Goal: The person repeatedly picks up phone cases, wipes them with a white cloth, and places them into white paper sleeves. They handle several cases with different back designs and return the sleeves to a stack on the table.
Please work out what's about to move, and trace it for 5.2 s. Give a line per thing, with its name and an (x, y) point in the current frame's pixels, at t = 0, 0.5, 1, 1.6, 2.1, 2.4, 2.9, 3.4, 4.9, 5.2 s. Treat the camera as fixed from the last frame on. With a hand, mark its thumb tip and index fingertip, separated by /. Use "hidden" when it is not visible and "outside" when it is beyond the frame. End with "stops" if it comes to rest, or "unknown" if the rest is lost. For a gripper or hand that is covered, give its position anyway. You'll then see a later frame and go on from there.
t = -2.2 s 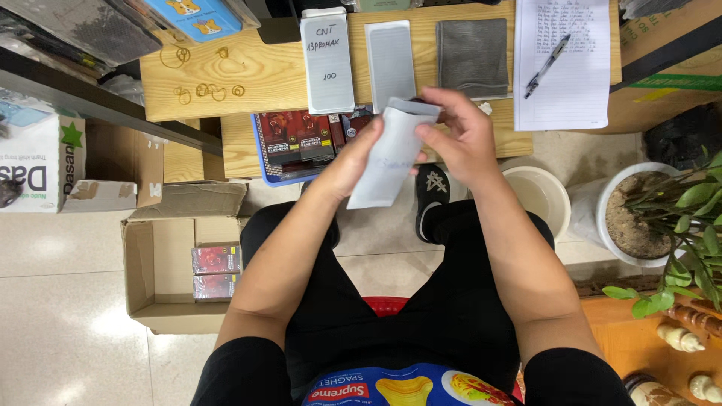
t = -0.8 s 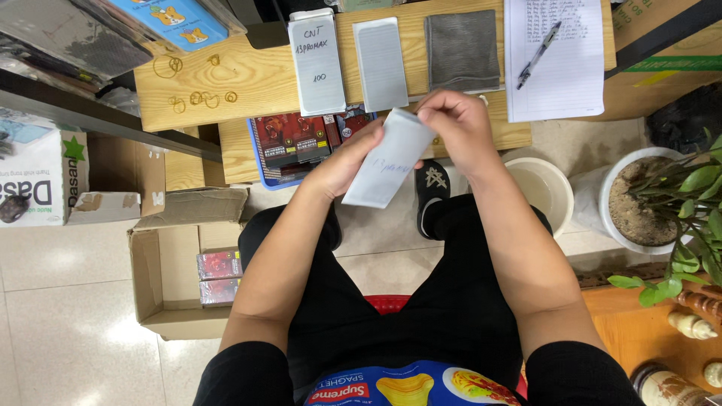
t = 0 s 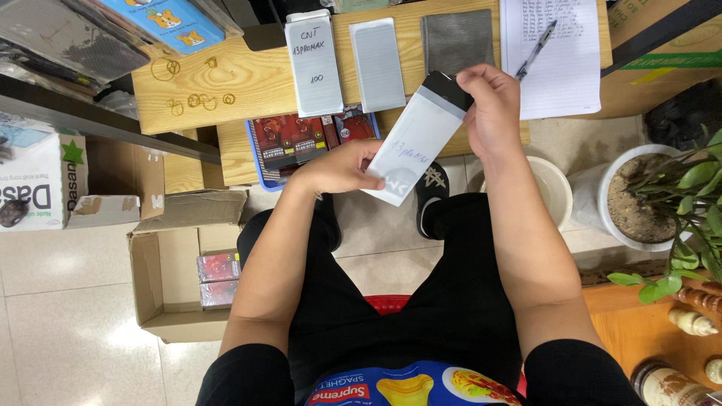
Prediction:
white paper sleeve with blue handwriting: (412, 147) (421, 159) (419, 181) (406, 188) (366, 167) (355, 151) (325, 138) (299, 133) (339, 140) (361, 132)
black screen protector with wing logo: (434, 104) (448, 107) (456, 109) (463, 107) (397, 160) (380, 155) (355, 144) (328, 128) (363, 147) (379, 160)
left hand: (382, 193)/(405, 168) (403, 197)/(418, 174) (410, 199)/(454, 169) (397, 150)/(450, 162) (372, 129)/(425, 141) (354, 135)/(402, 129) (323, 128)/(368, 115) (291, 114)/(346, 100) (335, 126)/(381, 117) (361, 138)/(400, 140)
right hand: (462, 83)/(461, 83) (490, 76)/(449, 53) (519, 54)/(459, 56) (549, 44)/(485, 43) (443, 87)/(393, 96) (412, 131)/(392, 86) (366, 199)/(340, 154) (350, 232)/(321, 201) (368, 189)/(343, 147) (396, 157)/(375, 104)

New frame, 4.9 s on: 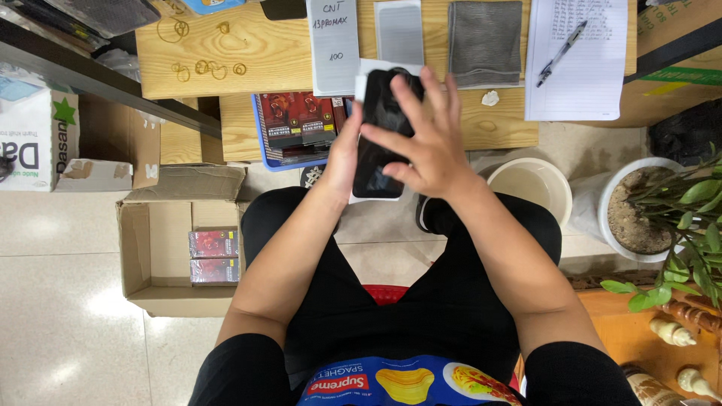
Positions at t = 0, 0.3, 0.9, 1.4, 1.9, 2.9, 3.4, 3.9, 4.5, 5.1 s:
white paper sleeve with blue handwriting: (360, 124) (383, 118) (368, 112) (348, 106) (340, 109) (304, 97) (322, 107) (317, 108) (324, 117) (379, 146)
black screen protector with wing logo: (384, 133) (399, 148) (391, 139) (382, 126) (362, 114) (312, 95) (336, 107) (322, 102) (343, 108) (395, 154)
left hand: (358, 109)/(405, 104) (383, 124)/(421, 130) (367, 118)/(405, 118) (349, 105)/(399, 108) (329, 89)/(376, 81) (263, 80)/(313, 47) (293, 85)/(354, 72) (272, 85)/(330, 64) (304, 83)/(356, 76) (383, 126)/(400, 88)
right hand: (387, 178)/(364, 132) (422, 147)/(404, 89) (419, 136)/(414, 75) (423, 130)/(421, 74) (406, 145)/(393, 96) (375, 191)/(355, 144) (366, 208)/(344, 169) (390, 185)/(372, 138) (378, 212)/(352, 170) (418, 167)/(383, 134)

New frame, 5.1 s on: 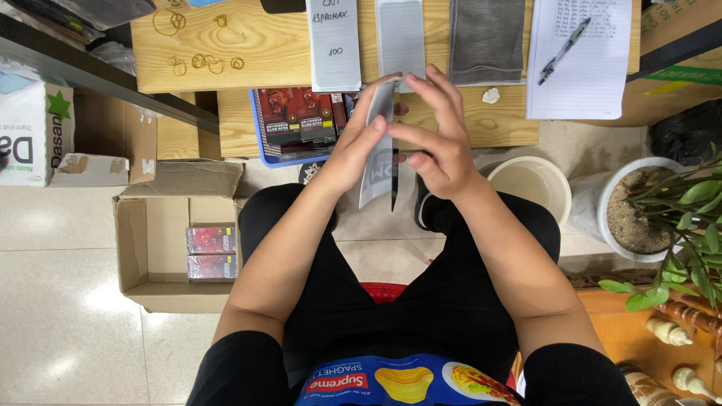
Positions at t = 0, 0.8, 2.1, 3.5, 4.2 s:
white paper sleeve with blue handwriting: (378, 144) (390, 126) (378, 120) (378, 122) (390, 117)
black screen protector with wing logo: (395, 152) (404, 149) (453, 131) (444, 131) (427, 124)
left hand: (382, 124)/(400, 85) (426, 163)/(398, 82) (399, 131)/(396, 92) (398, 126)/(403, 95) (419, 147)/(387, 88)
right hand: (418, 166)/(382, 131) (410, 136)/(411, 85) (511, 103)/(431, 87) (501, 99)/(413, 94) (460, 109)/(441, 69)

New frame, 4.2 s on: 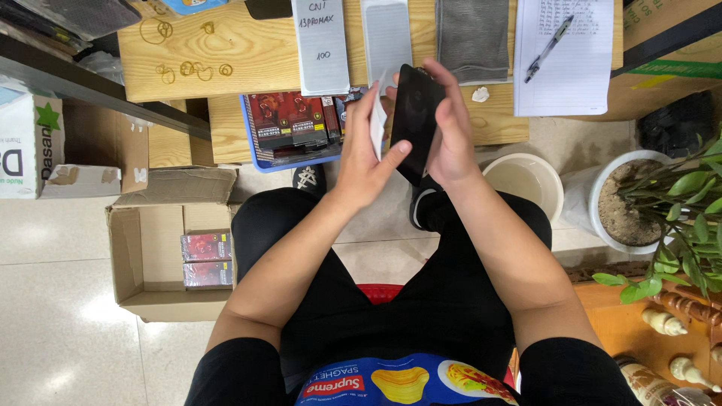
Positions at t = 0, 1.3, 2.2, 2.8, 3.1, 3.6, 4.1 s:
white paper sleeve with blue handwriting: (378, 118) (363, 159) (372, 149) (378, 171) (385, 155) (388, 142) (381, 146)
black screen protector with wing logo: (414, 124) (402, 127) (407, 131) (421, 149) (424, 140) (468, 126) (451, 151)
left hand: (407, 147)/(374, 90) (366, 131)/(416, 126) (383, 127)/(425, 138) (397, 142)/(421, 141) (398, 133)/(421, 151) (391, 128)/(389, 139) (394, 140)/(392, 122)
right hand: (446, 109)/(426, 70) (440, 120)/(450, 82) (437, 120)/(446, 84) (451, 135)/(424, 78) (452, 119)/(437, 68) (517, 84)/(474, 47) (475, 111)/(430, 93)

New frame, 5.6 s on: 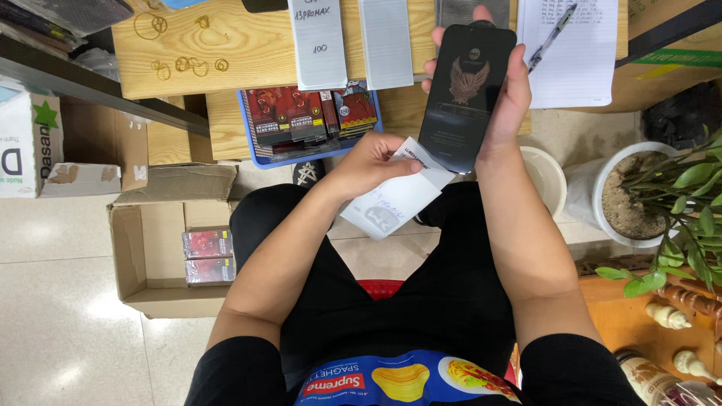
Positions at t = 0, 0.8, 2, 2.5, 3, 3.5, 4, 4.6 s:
white paper sleeve with blue handwriting: (397, 189) (390, 163) (369, 135) (366, 113) (389, 109) (407, 129) (408, 137) (393, 117)
black screen protector with wing logo: (466, 98) (394, 109) hidden hidden hidden hidden hidden hidden
left hand: (422, 173)/(430, 166) (397, 126)/(399, 123) (365, 107)/(361, 100) (317, 79)/(332, 104) (366, 102)/(362, 123) (392, 122)/(378, 141) (400, 131)/(381, 148) (370, 107)/(358, 133)
right hand: (521, 53)/(478, 17) (421, 118)/(394, 90) (372, 144)/(369, 130) (360, 157)/(355, 144) (379, 119)/(379, 136) (438, 73)/(442, 107) (417, 90)/(423, 107) (436, 75)/(438, 88)

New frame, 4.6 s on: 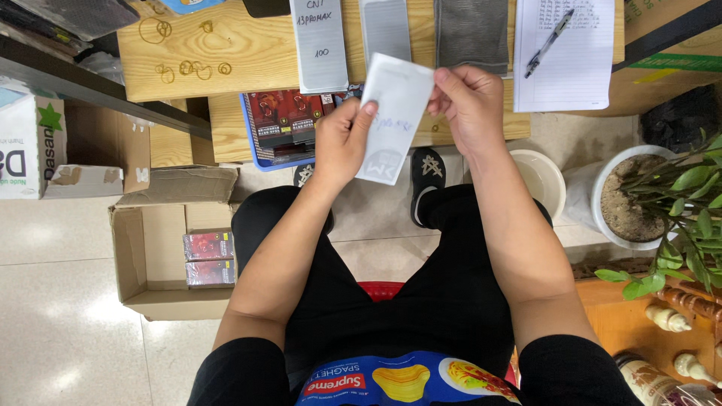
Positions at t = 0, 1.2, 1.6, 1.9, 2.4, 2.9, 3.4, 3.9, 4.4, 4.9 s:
white paper sleeve with blue handwriting: (394, 120) (368, 81) (319, 44) stops
plain white sleeve with screen protector: (385, 32) (385, 32) (385, 32) (385, 32) (383, 45) (389, 51) (389, 55) (383, 60) (382, 54) (327, 76)
left hand: (371, 109)/(359, 135) (362, 95)/(361, 98) (320, 54)/(309, 54) (320, 50)/(300, 42) (318, 49)/(297, 48) (313, 48)/(288, 38) (321, 62)/(295, 47) (327, 71)/(305, 50) (325, 72)/(309, 55) (297, 52)/(351, 35)
right hand: (436, 78)/(438, 91) (374, 141)/(378, 152) (395, 112)/(395, 125) (396, 109)/(397, 122) (402, 91)/(409, 102) (400, 84)/(404, 91) (398, 89)/(406, 90) (404, 103)/(402, 102) (409, 85)/(408, 86) (369, 125)/(370, 132)

